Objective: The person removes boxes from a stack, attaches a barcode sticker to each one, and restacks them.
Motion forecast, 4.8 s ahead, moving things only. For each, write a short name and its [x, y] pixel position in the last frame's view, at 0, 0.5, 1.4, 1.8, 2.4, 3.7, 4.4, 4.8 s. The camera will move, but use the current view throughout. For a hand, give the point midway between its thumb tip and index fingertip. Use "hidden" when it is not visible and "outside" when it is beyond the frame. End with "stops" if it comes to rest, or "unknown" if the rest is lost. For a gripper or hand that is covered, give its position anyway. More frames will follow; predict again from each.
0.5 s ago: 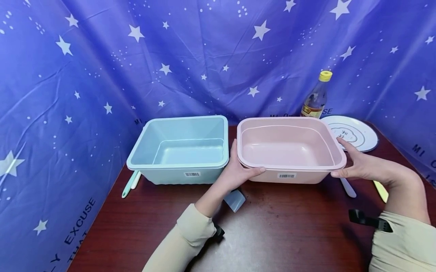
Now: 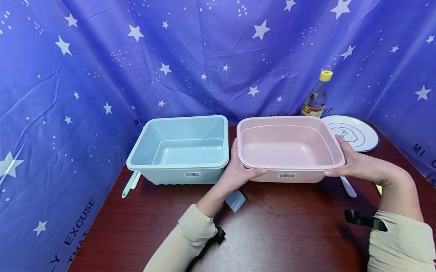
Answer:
pink plastic tub: [289, 148] [301, 138] [287, 118] [263, 114] [228, 115] [178, 120] [172, 125] [175, 129]
left hand: [256, 151] [261, 148] [229, 132] [208, 128] [178, 130] [132, 134] [131, 136] [136, 139]
right hand: [334, 151] [353, 138] [344, 128] [320, 124] [279, 117] [225, 122] [217, 127] [215, 130]

